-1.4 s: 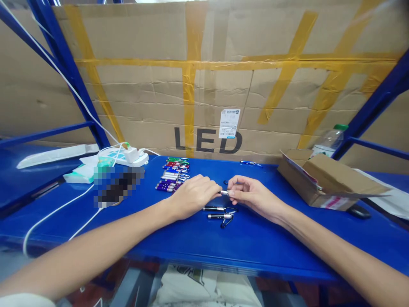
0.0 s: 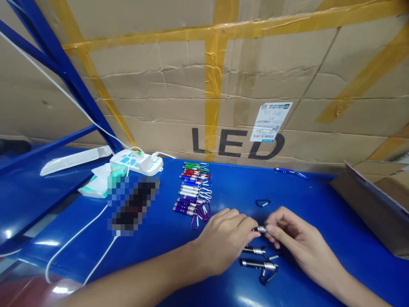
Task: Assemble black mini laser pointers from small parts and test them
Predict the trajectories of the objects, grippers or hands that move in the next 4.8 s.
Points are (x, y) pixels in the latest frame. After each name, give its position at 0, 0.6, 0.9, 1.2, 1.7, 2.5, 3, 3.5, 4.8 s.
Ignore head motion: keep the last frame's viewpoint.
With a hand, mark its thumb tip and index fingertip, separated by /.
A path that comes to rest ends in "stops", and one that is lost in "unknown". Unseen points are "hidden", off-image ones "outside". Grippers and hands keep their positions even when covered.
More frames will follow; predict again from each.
black mini laser pointer: (258, 229) (255, 227) (254, 226) (259, 226) (254, 220) (259, 225) (266, 227) (255, 222) (268, 236)
left hand: (260, 234)/(254, 232) (258, 230)/(257, 230) (258, 230)/(255, 228) (256, 229)/(258, 224) (257, 224)/(257, 222) (262, 230)/(262, 226) (266, 231)/(267, 226) (262, 225)/(260, 222) (264, 236)/(262, 236)
right hand: (265, 222)/(269, 231) (267, 227)/(267, 236) (264, 224)/(265, 235) (267, 224)/(270, 238) (269, 224)/(267, 227) (270, 224)/(270, 236) (277, 223)/(275, 230) (274, 224)/(271, 231) (275, 235)/(279, 245)

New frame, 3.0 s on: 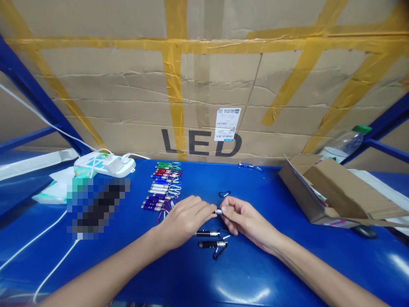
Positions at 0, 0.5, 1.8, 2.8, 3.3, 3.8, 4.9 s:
black mini laser pointer: (216, 211) (209, 209) (217, 219) (208, 213) (216, 221) (213, 217) (215, 222)
left hand: (215, 215)/(217, 211) (214, 211)/(215, 209) (213, 219)/(213, 220) (214, 217)/(214, 214) (210, 223)/(217, 221) (214, 221)/(215, 217) (215, 227)/(215, 219)
right hand: (221, 206)/(225, 214) (221, 208)/(222, 215) (219, 217)/(227, 225) (225, 221)/(221, 223) (219, 221)/(226, 225) (221, 219)/(222, 217) (219, 221)/(226, 227)

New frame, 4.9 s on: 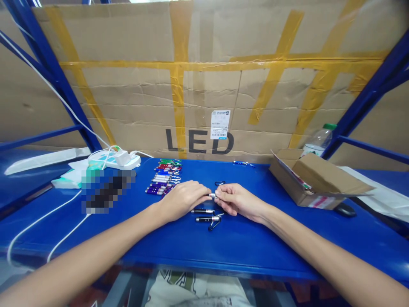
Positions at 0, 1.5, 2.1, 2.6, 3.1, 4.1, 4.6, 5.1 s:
black mini laser pointer: (210, 195) (204, 202) (204, 194) (204, 195) (202, 194) (205, 193) stops
small black carabiner clip: (219, 182) (220, 186) (222, 181) (218, 185) (216, 188) (212, 191) (211, 190) (211, 187)
right hand: (213, 191)/(220, 201) (224, 185)/(225, 188) (226, 183)/(221, 185) (220, 188)/(217, 188) (218, 192)/(215, 194) (213, 195)/(218, 204) (212, 191)/(209, 198) (213, 191)/(210, 198)

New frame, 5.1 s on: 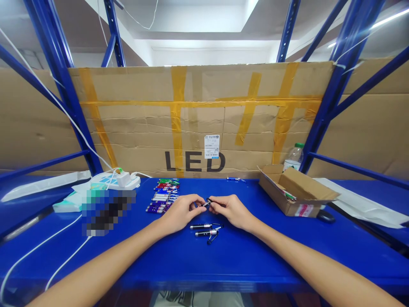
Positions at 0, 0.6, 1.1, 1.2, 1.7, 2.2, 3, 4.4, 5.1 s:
black mini laser pointer: (202, 206) (201, 203) (200, 207) (199, 208) (199, 213) (200, 217) (198, 214) (199, 213) (202, 214)
black mini laser pointer with clip: (201, 226) (201, 226) (201, 226) (201, 226) (201, 226) (207, 225) (198, 217) (200, 217) (203, 218)
black mini laser pointer with clip: (206, 234) (206, 234) (206, 234) (206, 234) (206, 234) (206, 234) (199, 220) (203, 220) (204, 221)
left hand: (206, 208)/(206, 206) (205, 205)/(204, 203) (204, 209)/(204, 207) (204, 211)/(203, 208) (204, 215)/(202, 214) (209, 223)/(206, 218) (204, 221)/(205, 215) (202, 221)/(203, 213) (202, 215)/(202, 214)
right hand: (211, 205)/(208, 212) (210, 205)/(209, 213) (212, 203)/(210, 205) (212, 205)/(210, 209) (215, 209)/(213, 213) (216, 210)/(216, 213) (211, 225)/(208, 225) (215, 222)/(212, 215) (213, 223)/(211, 213)

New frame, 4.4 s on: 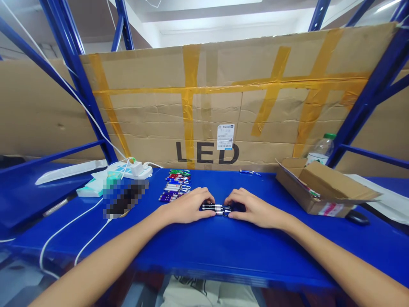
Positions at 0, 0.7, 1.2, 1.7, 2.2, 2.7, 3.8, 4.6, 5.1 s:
blue mini laser pointer: (247, 172) (247, 172) (247, 172) (247, 172) (245, 170) (245, 169) (247, 168) (239, 174) (239, 176)
left hand: (215, 213)/(215, 206) (214, 208)/(215, 206) (219, 217)/(217, 204) (218, 215)/(217, 207) (219, 213)/(215, 204) (206, 197)/(198, 203) (205, 195)/(201, 202) (198, 191)/(199, 197) (197, 199)/(200, 202)
right hand: (228, 215)/(225, 208) (227, 216)/(224, 206) (234, 191)/(232, 189) (249, 182)/(247, 172) (244, 172)/(244, 172) (250, 171)/(246, 170) (247, 173)/(245, 172) (238, 179)/(240, 180) (237, 180)/(240, 181)

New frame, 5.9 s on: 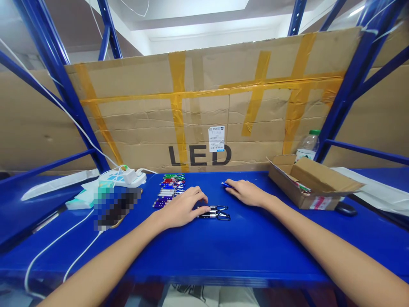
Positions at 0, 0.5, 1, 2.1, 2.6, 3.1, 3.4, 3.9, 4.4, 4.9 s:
black mini laser pointer: (211, 207) (208, 208) (207, 207) (211, 210) (213, 189) (223, 187) (224, 186) (222, 192) (225, 186) (222, 192)
left hand: (209, 208)/(208, 205) (211, 218)/(210, 209) (208, 218)/(206, 208) (207, 198)/(206, 200) (185, 167)/(199, 174) (178, 165)/(199, 167) (177, 165)/(199, 167) (179, 167)/(201, 168) (183, 167)/(204, 171) (183, 167)/(204, 171)
right hand: (227, 189)/(227, 189) (224, 192)/(227, 193) (222, 193)/(221, 192) (212, 224)/(216, 217) (215, 190)/(214, 190) (220, 190)/(217, 190) (221, 188)/(217, 188) (221, 195)/(218, 194) (221, 190)/(219, 190) (220, 194)/(217, 196)

